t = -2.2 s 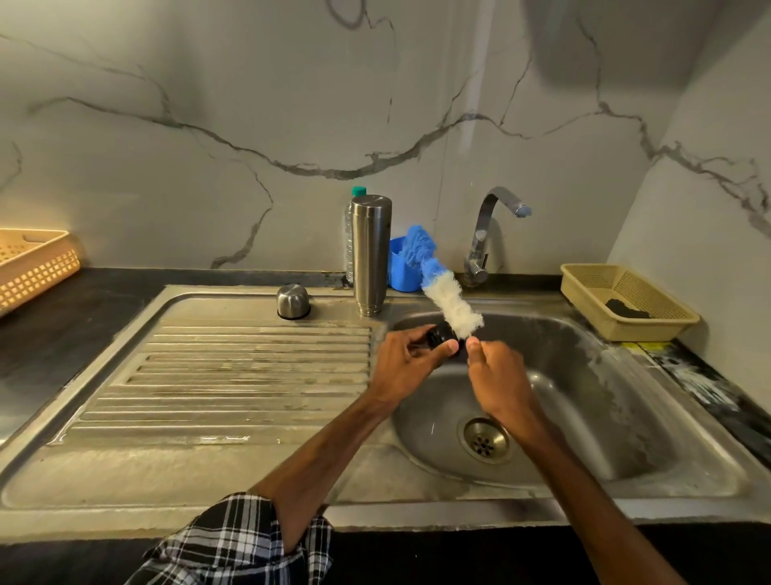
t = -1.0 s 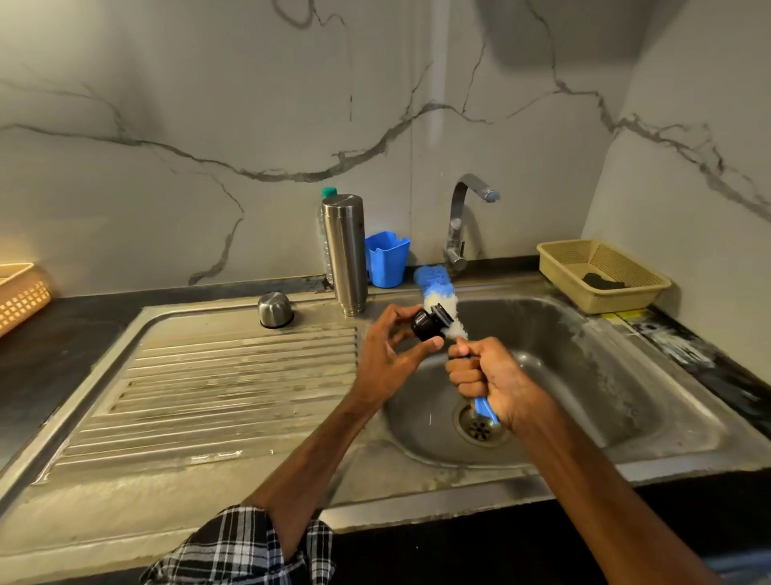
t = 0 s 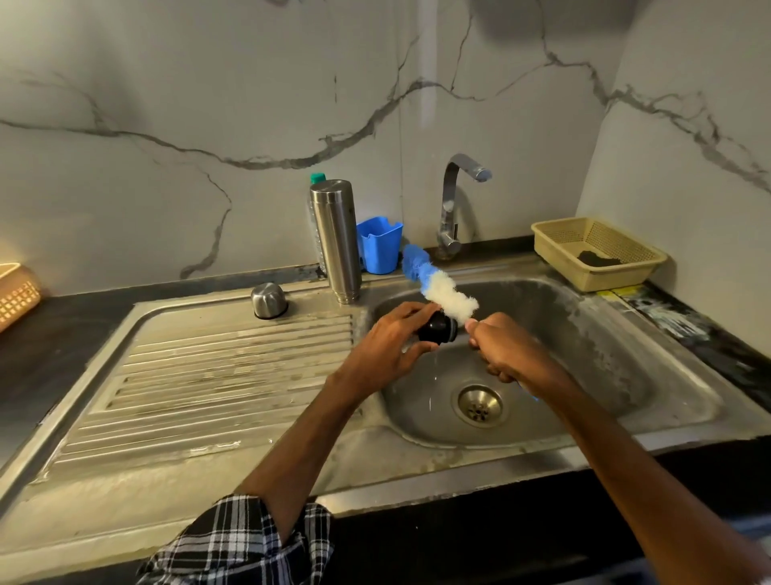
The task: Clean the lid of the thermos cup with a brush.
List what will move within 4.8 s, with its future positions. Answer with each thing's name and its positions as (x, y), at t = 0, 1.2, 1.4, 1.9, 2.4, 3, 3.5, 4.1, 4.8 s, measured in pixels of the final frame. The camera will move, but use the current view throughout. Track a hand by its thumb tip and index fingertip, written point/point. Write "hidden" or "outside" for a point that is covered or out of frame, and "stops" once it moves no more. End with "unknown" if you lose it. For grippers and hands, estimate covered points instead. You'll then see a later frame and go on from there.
blue and white bottle brush: (455, 304) (457, 298) (465, 295) (461, 303) (459, 311) (452, 314) (456, 317) (461, 307) (438, 304)
black thermos stopper: (437, 327) (426, 315) (428, 307) (432, 319) (428, 318) (423, 318) (431, 320) (414, 315) (417, 313)
left hand: (436, 343)/(436, 301) (430, 327)/(426, 299) (427, 322)/(426, 295) (430, 326)/(433, 301) (428, 323)/(432, 303) (430, 323)/(425, 303) (438, 330)/(430, 302) (417, 311)/(418, 307) (420, 314)/(424, 309)
right hand: (469, 322)/(471, 345) (468, 318)/(469, 343) (472, 315)/(474, 338) (469, 324)/(472, 348) (465, 332)/(468, 355) (462, 335)/(462, 362) (467, 332)/(464, 362) (472, 327)/(458, 350) (451, 325)/(455, 354)

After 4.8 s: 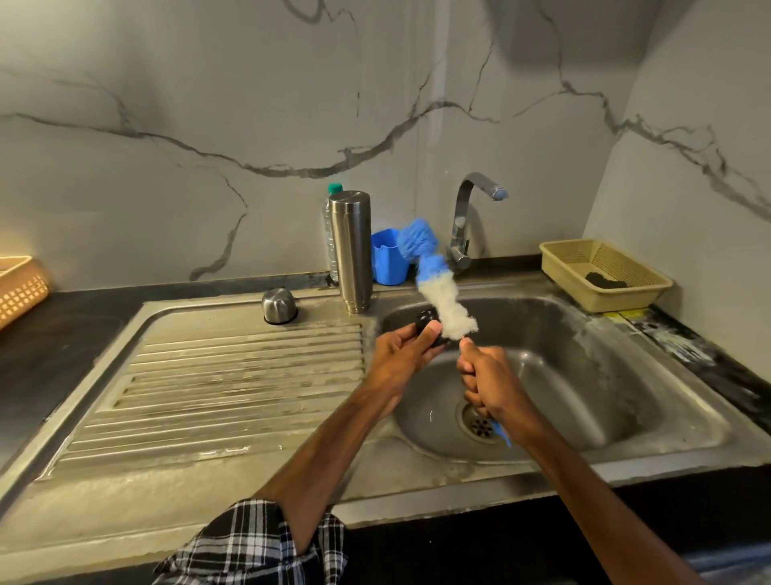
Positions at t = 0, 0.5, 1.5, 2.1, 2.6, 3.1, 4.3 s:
blue and white bottle brush: (453, 317) (454, 321) (461, 341) (459, 346) (465, 338) (461, 341) (460, 343)
black thermos stopper: (430, 326) (415, 315) (384, 296) (385, 307) (385, 299) (375, 298) (381, 303)
left hand: (434, 326)/(437, 322) (420, 319)/(421, 314) (382, 300)/(387, 295) (377, 303)/(382, 300) stops
right hand: (465, 339)/(469, 368) (467, 342)/(473, 377) (480, 356)/(499, 389) stops

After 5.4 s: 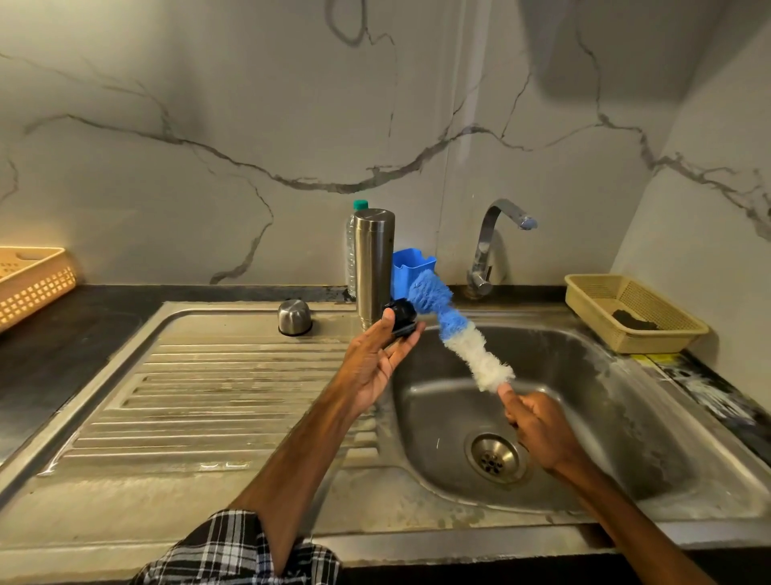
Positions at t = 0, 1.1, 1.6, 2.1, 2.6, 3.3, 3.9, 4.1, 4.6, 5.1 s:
left hand: (392, 316)/(404, 316) (384, 313)/(397, 312) (393, 318)/(397, 306) (406, 329)/(399, 303) (404, 332)/(400, 306) (398, 325)/(392, 307) (388, 317)/(397, 313) (388, 318)/(398, 314) (388, 320)/(399, 314) (397, 326)/(401, 313)

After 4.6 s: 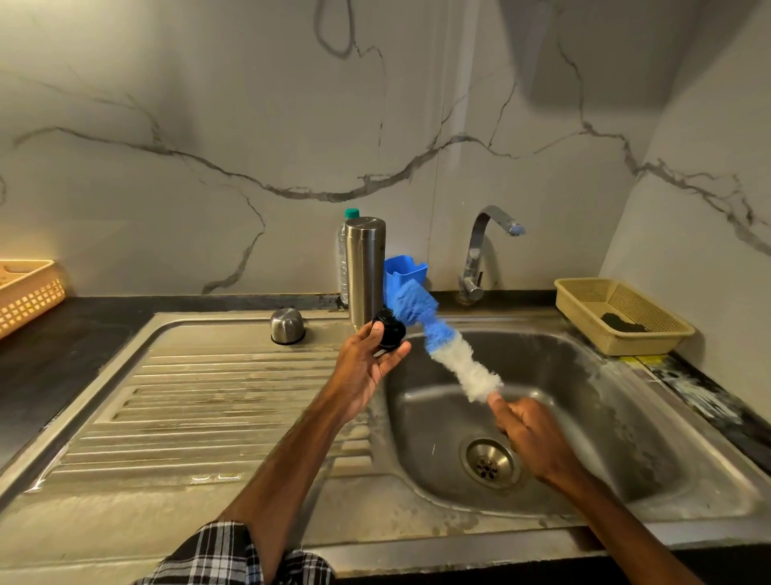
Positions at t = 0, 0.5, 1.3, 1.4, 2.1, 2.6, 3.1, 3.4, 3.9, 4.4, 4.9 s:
blue and white bottle brush: (475, 378) (469, 383) (476, 378) (464, 386) (489, 358) (456, 324) (468, 321) (469, 323) (452, 321) stops
black thermos stopper: (388, 329) (391, 337) (396, 338) (391, 342) (398, 343) (397, 349) (406, 334) (403, 339) (363, 337) (335, 320) (334, 317)
left hand: (381, 327)/(391, 321) (389, 332)/(393, 319) (396, 339)/(394, 321) (394, 340)/(392, 323) (415, 357)/(395, 329) (417, 355)/(401, 335) (422, 342)/(408, 330) (421, 342)/(404, 327) (382, 348)/(361, 323) (344, 329)/(327, 313) (343, 331)/(318, 307)
right hand: (489, 395)/(510, 436) (489, 396)/(509, 437) (490, 396)/(509, 437) (485, 399)/(507, 440) (502, 374)/(515, 415) (467, 346)/(466, 385) (477, 344)/(470, 386) (477, 346)/(471, 386) (460, 343)/(455, 387) (459, 341)/(455, 383) (462, 339)/(460, 382)

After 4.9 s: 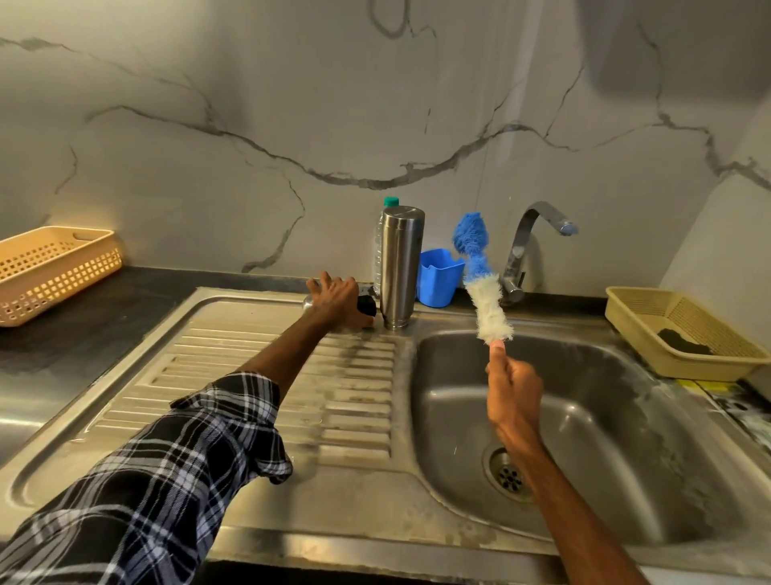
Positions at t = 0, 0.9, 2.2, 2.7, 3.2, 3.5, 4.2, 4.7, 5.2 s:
blue and white bottle brush: (492, 318) (516, 335) (522, 390) (508, 402) (517, 387) (510, 392) stops
steel thermos cup lid: (311, 306) (413, 338) (410, 344) (423, 348) stops
left hand: (372, 321)/(350, 296) (414, 328)/(414, 329) (406, 325)/(414, 338) (422, 329)/(429, 341) (419, 327)/(431, 340) (416, 323)/(428, 338) (419, 326)/(430, 345) stops
right hand: (496, 342)/(489, 387) (539, 363)/(524, 398) (565, 421)/(566, 406) (545, 418)/(545, 449) (560, 408)/(558, 415) (540, 421)/(552, 421) (552, 418)/(554, 407) (545, 427)/(550, 419) (544, 419)/(544, 416)

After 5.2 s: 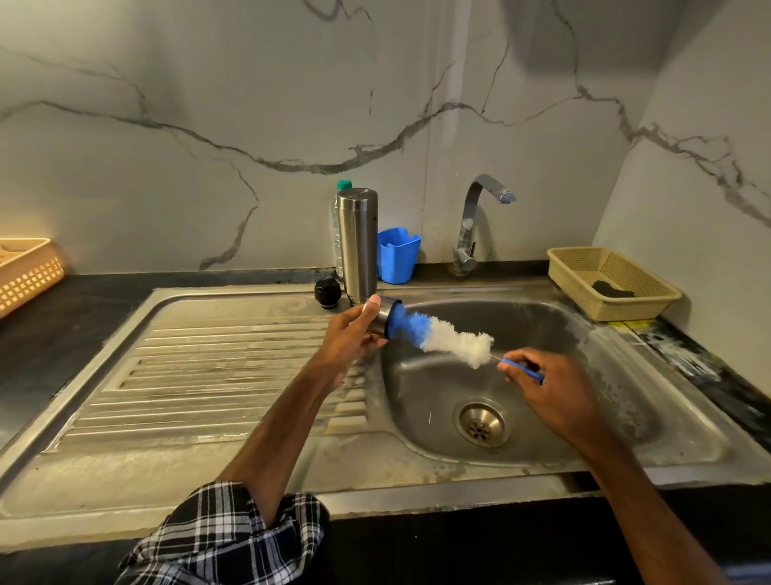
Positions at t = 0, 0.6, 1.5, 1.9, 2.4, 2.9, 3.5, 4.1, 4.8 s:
blue and white bottle brush: (467, 346) (472, 345) (530, 331) (544, 329) (542, 331) (526, 335) (548, 332) stops
steel thermos cup lid: (384, 316) (389, 311) (418, 327) (422, 328) (421, 327) (427, 331) (426, 330) (426, 332) (419, 327)
left hand: (377, 298)/(391, 317) (382, 300)/(391, 305) (416, 325)/(408, 313) (422, 327)/(411, 315) (420, 327)/(409, 316) (422, 330)/(413, 317) (425, 331)/(415, 316) (425, 331)/(416, 318) (416, 326)/(412, 317)
right hand: (499, 367)/(499, 365) (509, 364)/(499, 353) (568, 349)/(564, 328) (577, 347)/(574, 327) (579, 346)/(576, 327) (574, 352)/(569, 330) (581, 351)/(578, 330) stops

